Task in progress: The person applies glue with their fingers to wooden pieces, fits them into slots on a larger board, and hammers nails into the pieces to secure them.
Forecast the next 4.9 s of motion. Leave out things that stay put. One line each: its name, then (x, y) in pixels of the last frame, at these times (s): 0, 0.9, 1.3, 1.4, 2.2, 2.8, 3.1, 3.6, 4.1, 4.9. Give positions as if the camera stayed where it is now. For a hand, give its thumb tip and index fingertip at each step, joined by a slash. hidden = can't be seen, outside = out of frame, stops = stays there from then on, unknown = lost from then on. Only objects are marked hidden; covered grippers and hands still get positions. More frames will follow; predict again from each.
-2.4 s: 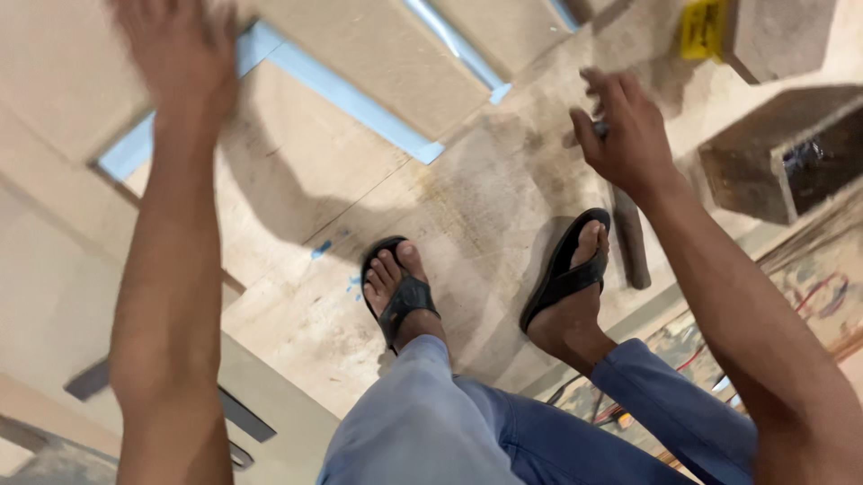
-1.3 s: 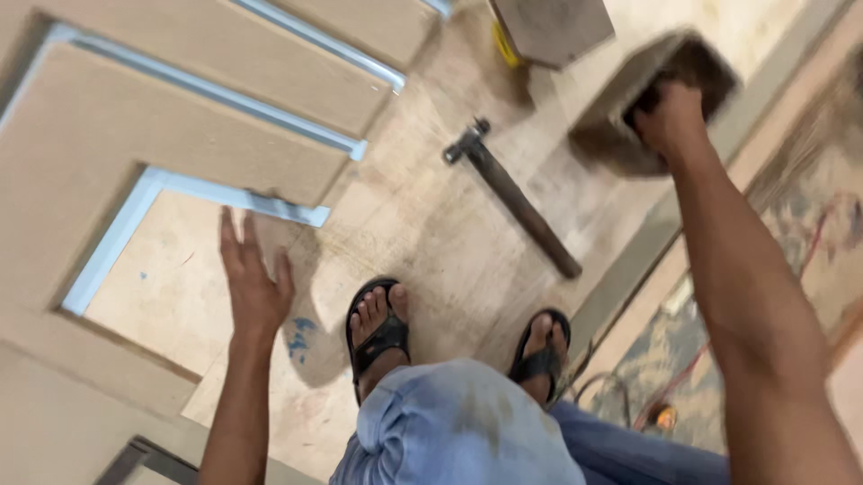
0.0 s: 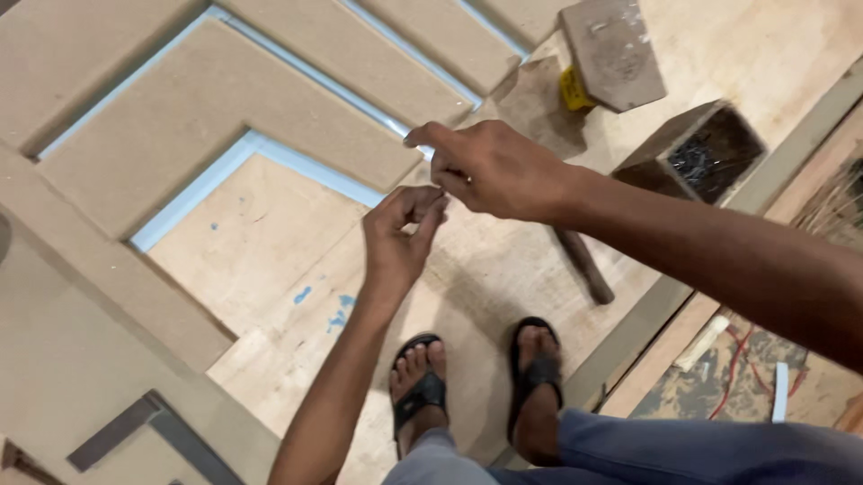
ball-peen hammer with wooden handle: (572, 245) (553, 208) (541, 198) (543, 181) (461, 187) (460, 189) (499, 190) (473, 197) (451, 196) (502, 239)
small steel nail: (441, 195) (405, 144) (406, 138) (404, 140) (408, 149) stops
left hand: (436, 204)/(435, 200) (407, 146)/(405, 142) (405, 144)/(403, 139) (405, 144)/(402, 141) (407, 156)/(404, 147) (407, 156)/(404, 150) (407, 152)/(403, 147) (405, 157)/(402, 151) (405, 158)/(403, 152) (213, 178)/(162, 155)
right hand: (438, 178)/(408, 138) (552, 227)/(578, 212) (541, 216)/(541, 224) (533, 213)/(537, 207) (473, 229)/(484, 215) (472, 229)/(486, 222) (477, 228)/(491, 214) (476, 234)/(484, 228) (466, 223)/(477, 208) (493, 237)/(511, 223)

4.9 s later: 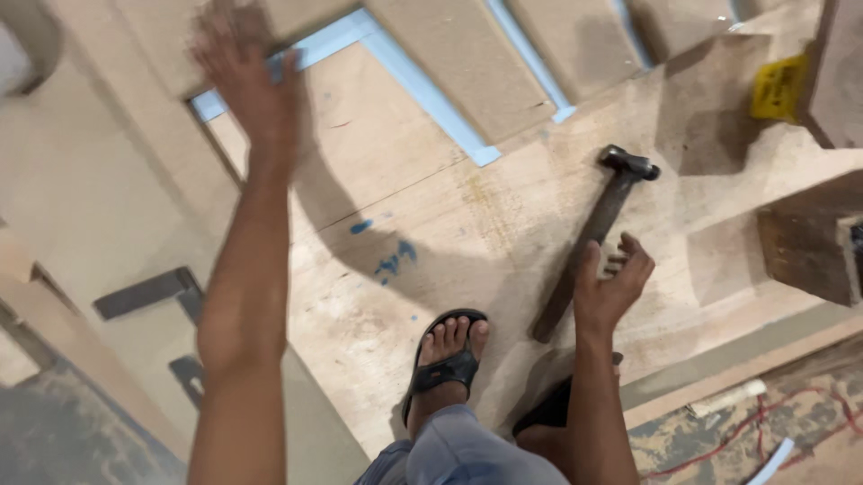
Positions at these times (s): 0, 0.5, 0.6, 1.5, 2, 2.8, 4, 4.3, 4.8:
ball-peen hammer with wooden handle: (589, 240) (589, 240) (589, 240) (589, 240) (608, 243) outside (361, 183) stops
left hand: (297, 54)/(248, 6) (269, 55)/(230, 9) (267, 54)/(228, 10) (264, 70)/(225, 18) (213, 102)/(159, 65) (212, 89)/(182, 48) (203, 93)/(177, 50) (214, 96)/(186, 51) (210, 99)/(192, 54)
right hand: (591, 240)/(619, 231) (487, 150)/(582, 104) (478, 154)/(578, 104) (486, 154)/(573, 112) (606, 209)/(637, 205) outside (400, 21)/outside (407, 16)/outside outside

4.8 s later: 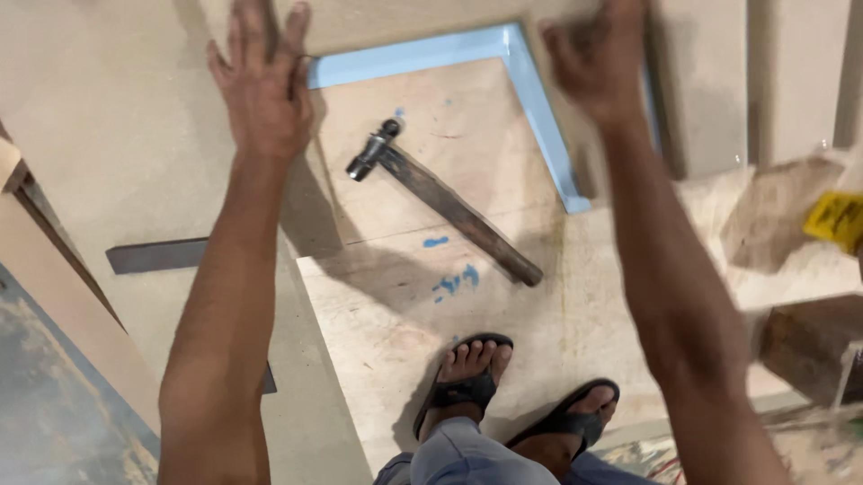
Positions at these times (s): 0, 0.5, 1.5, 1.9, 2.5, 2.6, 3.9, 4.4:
ball-peen hammer with wooden handle: (442, 202) (436, 201) (475, 41) outside (478, 144) (495, 161) (699, 260) (672, 259)
right hand: (549, 30)/outside (446, 228)/(453, 200) unknown

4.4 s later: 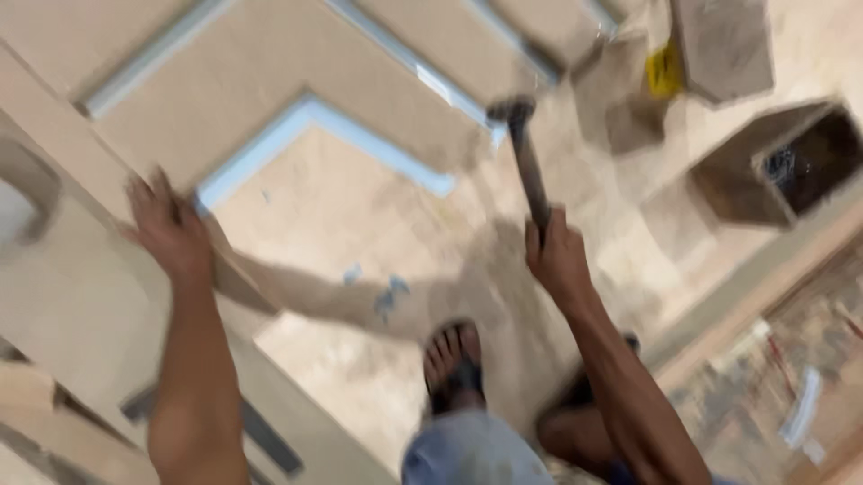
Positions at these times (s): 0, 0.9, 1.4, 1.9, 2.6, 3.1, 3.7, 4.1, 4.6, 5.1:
ball-peen hammer with wooden handle: (530, 178) (547, 163) (530, 164) (667, 149) (562, 152) (514, 164) (730, 240) (534, 158) (536, 165) (538, 236)
left hand: (182, 202)/(157, 168) (185, 198)/(153, 170) (185, 198)/(152, 170) (183, 199)/(153, 172) (182, 200)/(150, 171) (179, 195)/(149, 167) (182, 201)/(150, 173) (175, 208)/(145, 175) stops
right hand: (520, 219)/(533, 209) (539, 218)/(554, 203) (524, 214)/(535, 209) (609, 206)/(613, 194) (549, 215)/(550, 205) (516, 207)/(526, 200) (574, 237)/(577, 233) (528, 227)/(536, 226) (527, 218)/(536, 219) (717, 176)/(715, 170)

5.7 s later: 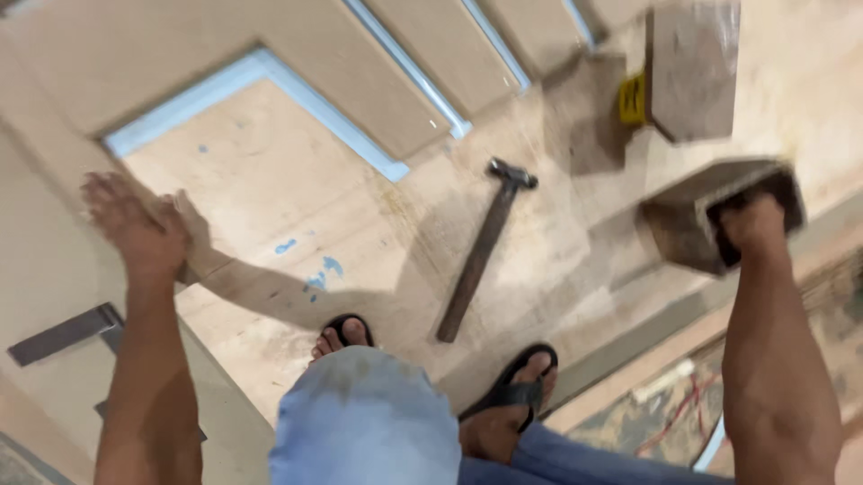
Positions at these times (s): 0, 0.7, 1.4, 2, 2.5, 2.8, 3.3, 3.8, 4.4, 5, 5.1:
ball-peen hammer with wooden handle: (483, 247) (483, 247) (483, 247) (501, 243) (385, 166) (194, 87) (95, 105) (39, 91) (50, 63) (80, 135) (100, 136)
small steel nail: hidden hidden (350, 175) (110, 179) (49, 112) (49, 99) (56, 98) (58, 102) stops
left hand: (167, 206)/(105, 180) (186, 198)/(132, 171) (357, 182)/(367, 164) (143, 180)/(138, 169) (72, 118)/(67, 110) (77, 104)/(75, 99) (84, 109)/(73, 103) (87, 110)/(78, 103) (92, 112)/(83, 107) stops

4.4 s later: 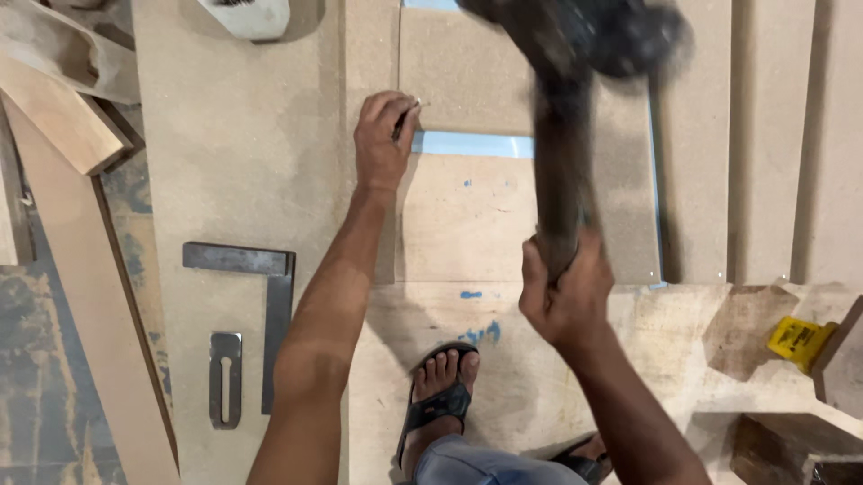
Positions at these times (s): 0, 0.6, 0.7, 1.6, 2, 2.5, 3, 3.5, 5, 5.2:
ball-peen hammer with wooden handle: (564, 148) (475, 169) (466, 164) (541, 175) (500, 30) (505, 51) (572, 138) (673, 210) (463, 155) (565, 208)
left hand: (414, 109)/(412, 102) (414, 110)/(411, 103) (412, 108)/(410, 101) (425, 133)/(405, 79) (426, 131)/(418, 86) (424, 128)/(417, 87) (416, 130)/(413, 89) (416, 129)/(412, 90) (385, 178)/(384, 134) (387, 182)/(385, 137)
right hand: (526, 248)/(545, 229) (492, 231)/(511, 220) (491, 236)/(509, 224) (533, 185)/(542, 178) (497, 26)/(493, 6) (502, 57)/(514, 24) (513, 218)/(518, 209) (521, 215)/(519, 218) (485, 215)/(498, 210) (493, 215)/(500, 208)

